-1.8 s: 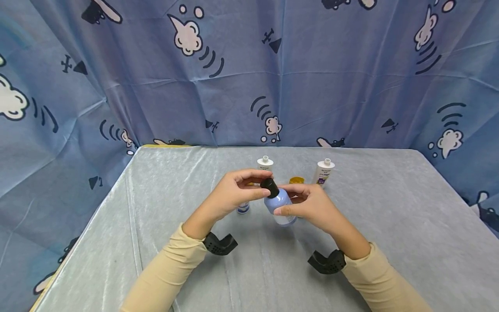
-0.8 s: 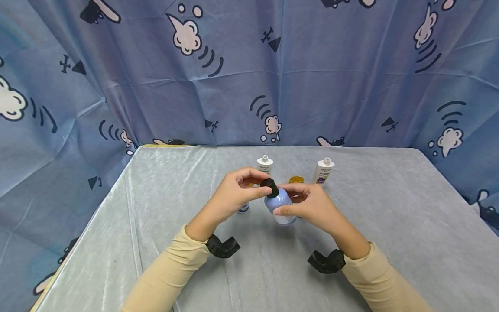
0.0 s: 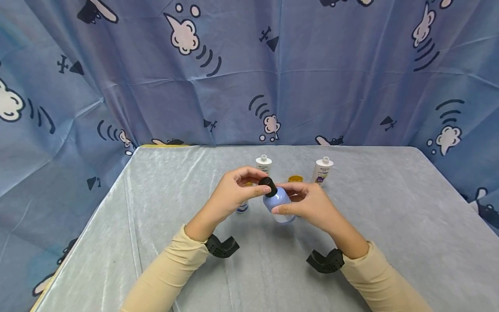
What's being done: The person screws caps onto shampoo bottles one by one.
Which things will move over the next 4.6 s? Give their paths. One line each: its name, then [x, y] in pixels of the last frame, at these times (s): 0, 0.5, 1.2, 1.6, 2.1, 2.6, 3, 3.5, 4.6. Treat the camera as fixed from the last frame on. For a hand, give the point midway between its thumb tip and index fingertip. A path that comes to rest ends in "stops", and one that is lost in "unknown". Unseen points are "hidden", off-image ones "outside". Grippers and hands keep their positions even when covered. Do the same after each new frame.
light blue bottle: [278, 205] [279, 206] [280, 215] [278, 217] [274, 216] [268, 204] [249, 181] [234, 161] [210, 168]
black bottle cap: [267, 185] [268, 187] [270, 194] [269, 193] [267, 192] [263, 184] [243, 161] [228, 143] [207, 153]
left hand: [277, 183] [278, 185] [278, 191] [280, 189] [278, 189] [273, 180] [254, 157] [241, 139] [220, 150]
right hand: [281, 198] [281, 199] [283, 208] [282, 207] [279, 206] [277, 197] [281, 188] [282, 169] [279, 161]

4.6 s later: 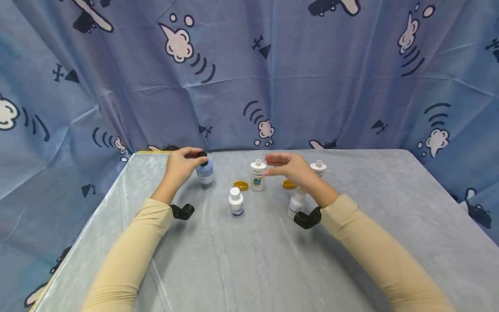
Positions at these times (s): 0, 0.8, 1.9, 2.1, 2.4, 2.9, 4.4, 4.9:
white shampoo bottle with teal label: [258, 176] [258, 176] [258, 175] [258, 175] [258, 175] [259, 171] [269, 189] [275, 192]
gold oval cap: [241, 185] [241, 185] [241, 185] [241, 185] [242, 185] [237, 181] [247, 175] [250, 178]
left hand: [214, 154] [212, 159] [250, 178] [252, 180] [252, 182] [248, 179] [257, 176] [260, 178]
right hand: [273, 164] [272, 167] [267, 168] [267, 169] [266, 170] [267, 164] [278, 179] [282, 181]

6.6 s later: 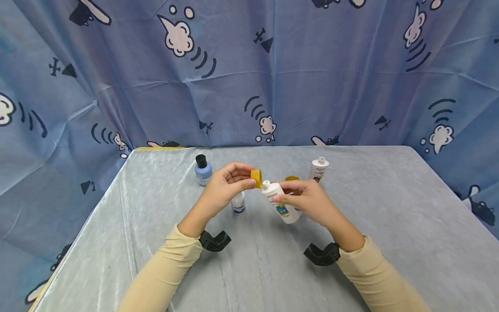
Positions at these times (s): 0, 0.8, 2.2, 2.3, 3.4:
white shampoo bottle with teal label: [281, 202] [279, 208] [279, 214] [279, 213] [282, 208]
gold oval cap: [257, 179] [261, 188] [263, 196] [262, 195] [265, 189]
left hand: [264, 177] [268, 185] [271, 193] [271, 191] [275, 188]
right hand: [281, 193] [277, 200] [276, 203] [277, 202] [280, 198]

